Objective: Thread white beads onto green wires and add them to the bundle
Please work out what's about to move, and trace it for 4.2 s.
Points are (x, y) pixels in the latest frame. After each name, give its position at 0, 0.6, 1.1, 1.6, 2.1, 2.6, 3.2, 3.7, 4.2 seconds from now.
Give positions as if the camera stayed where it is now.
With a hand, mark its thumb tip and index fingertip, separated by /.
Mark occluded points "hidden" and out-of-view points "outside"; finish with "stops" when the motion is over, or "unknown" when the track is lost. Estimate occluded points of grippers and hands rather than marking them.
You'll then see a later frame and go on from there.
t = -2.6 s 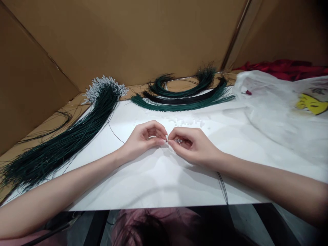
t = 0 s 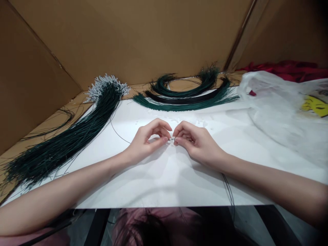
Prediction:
green wire pair with white beads: (174, 139) (174, 138) (175, 141) (174, 139) (173, 140) (172, 138) (173, 139) (173, 143) (182, 154)
left hand: (169, 139)/(171, 132) (171, 142)/(170, 133) (171, 141)/(170, 132) (167, 136)/(167, 129) (171, 143)/(173, 137) (167, 129)/(168, 134) (173, 134)/(166, 144) (174, 136)/(165, 149) (164, 126)/(163, 140)
right hand: (178, 140)/(175, 138) (173, 141)/(178, 136) (180, 141)/(177, 134) (180, 139)/(178, 134) (174, 144)/(176, 148) (172, 141)/(174, 145) (171, 143)/(174, 140) (167, 151)/(176, 137) (170, 148)/(174, 153)

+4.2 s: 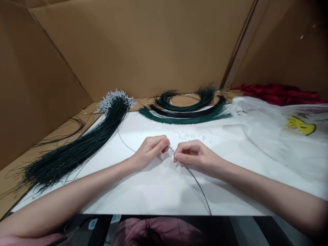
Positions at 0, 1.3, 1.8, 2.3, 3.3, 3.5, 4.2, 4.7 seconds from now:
green wire pair with white beads: (183, 164) (127, 88) hidden hidden hidden hidden hidden hidden
right hand: (173, 158)/(176, 163) (125, 91)/(128, 89) unknown

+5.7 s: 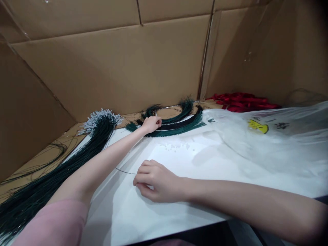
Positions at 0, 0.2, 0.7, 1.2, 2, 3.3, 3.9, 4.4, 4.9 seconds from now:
thin green wire pair: hidden hidden hidden hidden hidden (167, 125) (167, 123) (176, 166) (185, 188)

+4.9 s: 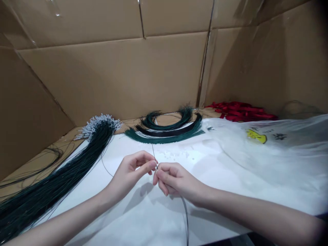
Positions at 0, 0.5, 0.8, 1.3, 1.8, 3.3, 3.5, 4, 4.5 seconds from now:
thin green wire pair: (184, 202) (182, 203) (180, 202) (182, 205) (183, 205) (181, 200) (182, 201) (182, 202) (178, 205)
left hand: (156, 163)/(155, 169) (151, 164)/(150, 168) (147, 165)/(146, 169) (139, 156)/(140, 150) (130, 155)/(140, 153) (154, 169)/(154, 173) (154, 168)/(154, 172) (155, 169)/(155, 174) (156, 152)/(155, 154)
right hand: (153, 169)/(155, 184) (152, 176)/(155, 186) (156, 169)/(157, 178) (153, 171)/(156, 179) (154, 170)/(156, 178) (155, 168)/(160, 176) (155, 168)/(160, 175) (153, 171)/(159, 179) (151, 179)/(155, 183)

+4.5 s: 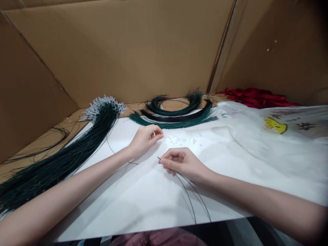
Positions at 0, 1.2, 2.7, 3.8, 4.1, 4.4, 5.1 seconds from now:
thin green wire pair: (186, 186) (189, 186) (190, 187) (190, 190) stops
left hand: (163, 136)/(162, 138) (159, 150)/(157, 155) (160, 151)/(158, 158) (161, 150)/(159, 157) stops
right hand: (159, 161)/(162, 164) (162, 160)/(167, 161) stops

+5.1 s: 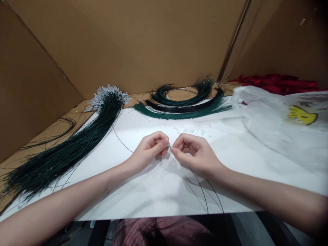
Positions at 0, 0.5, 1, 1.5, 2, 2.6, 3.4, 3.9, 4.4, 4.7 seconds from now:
thin green wire pair: (199, 182) (200, 183) (200, 183) (199, 183) (198, 183) (198, 181) (194, 178) (196, 177) (198, 178) (198, 179)
small white bead: hidden hidden hidden hidden hidden hidden hidden hidden (166, 131) (167, 143)
left hand: (170, 139)/(166, 147) (170, 140)/(167, 147) (170, 140)/(167, 147) (171, 140)/(167, 147) (169, 139)/(168, 147) (169, 141)/(167, 148) (169, 139)/(169, 146) (166, 124)/(166, 126) (167, 130)/(165, 131) (167, 145)/(165, 142)
right hand: (171, 151)/(175, 154) (171, 151)/(175, 154) (171, 151)/(175, 154) (172, 152)/(175, 154) (170, 149)/(173, 152) (171, 145)/(172, 143) (170, 147)/(173, 150) stops

